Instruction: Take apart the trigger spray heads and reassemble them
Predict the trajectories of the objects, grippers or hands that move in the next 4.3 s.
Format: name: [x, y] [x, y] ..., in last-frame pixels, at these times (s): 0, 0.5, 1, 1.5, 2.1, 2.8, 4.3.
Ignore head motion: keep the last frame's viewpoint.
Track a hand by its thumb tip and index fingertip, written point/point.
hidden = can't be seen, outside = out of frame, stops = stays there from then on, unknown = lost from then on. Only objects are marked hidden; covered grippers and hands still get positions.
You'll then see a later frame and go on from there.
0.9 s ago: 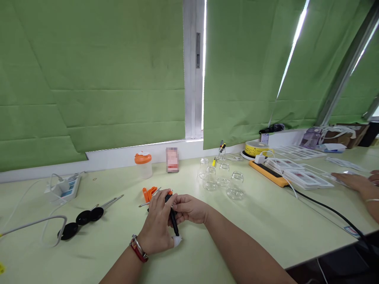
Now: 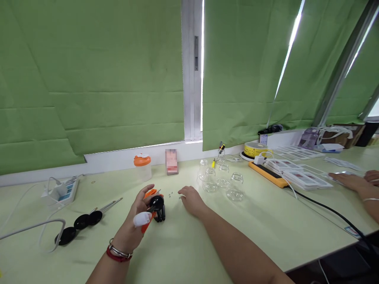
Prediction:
assembled black spray head with orange trigger: [156, 208] [168, 233] [168, 235] stops
left hand: [151, 210]/[154, 186] [167, 215]/[177, 212] [169, 219]/[178, 218] [168, 217]/[177, 216] [168, 215]/[175, 220] stops
right hand: [184, 196]/[178, 195] [184, 201]/[181, 204] [184, 202]/[181, 204] [177, 211]/[175, 212] [174, 220]/[170, 218] [173, 221]/[169, 218] [171, 233]/[169, 224]

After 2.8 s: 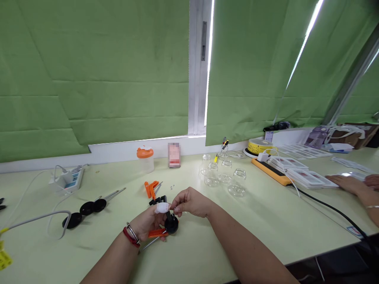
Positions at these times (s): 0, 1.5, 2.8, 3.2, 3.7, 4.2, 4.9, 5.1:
right hand: [175, 212]/[171, 209] [173, 223]/[171, 215] [174, 227]/[173, 214] [174, 228]/[173, 215] [174, 228]/[171, 214] [175, 230]/[173, 214] stops

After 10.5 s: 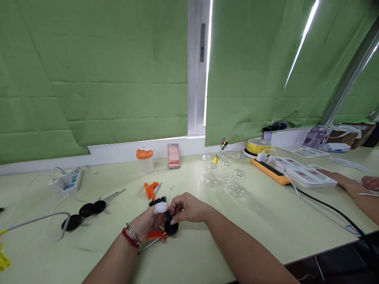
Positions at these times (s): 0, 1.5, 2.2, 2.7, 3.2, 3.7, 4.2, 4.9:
assembled black spray head with orange trigger: [169, 226] [163, 190] [161, 197] [126, 194] [122, 197] [124, 199] stops
black spray head cap with metal tube: [99, 207] [99, 207] [99, 207] [99, 207] [99, 207] [99, 207] [102, 202] [100, 195]
left hand: [169, 207]/[178, 214] [139, 192]/[154, 185] [167, 195]/[166, 192] [130, 192]/[121, 192] [131, 197]/[122, 194] [129, 195]/[120, 194] [113, 207]/[108, 203] [109, 194]/[104, 187]
right hand: [172, 227]/[173, 216] [170, 205]/[169, 205] [176, 196]/[175, 194] [179, 192]/[178, 188] [180, 194]/[178, 189] [179, 195]/[178, 191] [178, 198]/[177, 193] [161, 199]/[158, 198]

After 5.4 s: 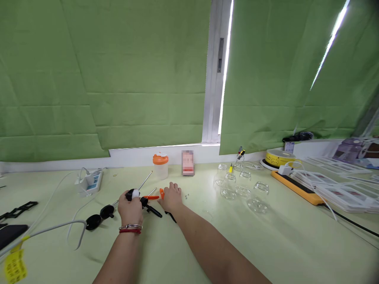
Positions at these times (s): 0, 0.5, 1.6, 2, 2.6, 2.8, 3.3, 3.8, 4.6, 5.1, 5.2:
black spray head cap with metal tube: [131, 195] [134, 194] [171, 203] [180, 208] [183, 209] [183, 209] [186, 212] [186, 213] [187, 215] stops
orange trigger lever: [162, 192] [158, 194] [207, 195] [207, 197] [202, 203] [202, 203] [201, 205] [201, 206] [199, 210] stops
left hand: [137, 190]/[134, 189] [142, 191]/[138, 190] [176, 204]/[172, 197] [186, 212]/[184, 202] [190, 214]/[187, 203] [190, 216]/[188, 203] [193, 220]/[191, 206] [193, 223]/[191, 205] [194, 227]/[195, 207] stops
right hand: [159, 199]/[164, 194] [160, 198]/[164, 195] [211, 200]/[212, 205] [212, 201]/[212, 206] [208, 209]/[208, 210] [207, 210]/[207, 211] [206, 214]/[206, 212] [207, 217]/[207, 212] stops

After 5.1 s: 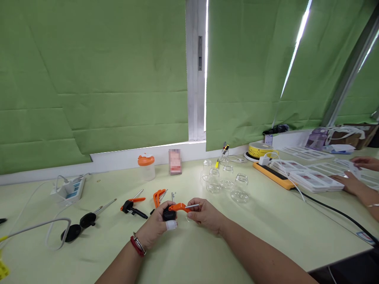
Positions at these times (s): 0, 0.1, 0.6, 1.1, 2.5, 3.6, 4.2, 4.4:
black spray head cap with metal tube: [169, 215] [169, 215] [171, 216] [172, 216] [150, 202] [152, 202] [155, 204] [163, 208]
orange trigger lever: [181, 207] [181, 207] [179, 209] [178, 210] [159, 193] [160, 195] [162, 196] [170, 201]
thin metal pin: [172, 196] [172, 196] [172, 196] [172, 196] [172, 196] [171, 197] [188, 185] [194, 176]
left hand: [177, 224]/[178, 204] [177, 224]/[178, 204] [179, 226]/[179, 203] [179, 224]/[179, 202] [148, 193]/[150, 192] [150, 195]/[153, 193] [152, 195]/[156, 193] [160, 197]/[166, 197]
right hand: [187, 214]/[188, 209] [187, 214]/[188, 209] [186, 217]/[187, 212] [186, 219]/[186, 213] [184, 210]/[180, 209] [176, 208]/[176, 210] [194, 186]/[190, 185] [202, 178]/[198, 175]

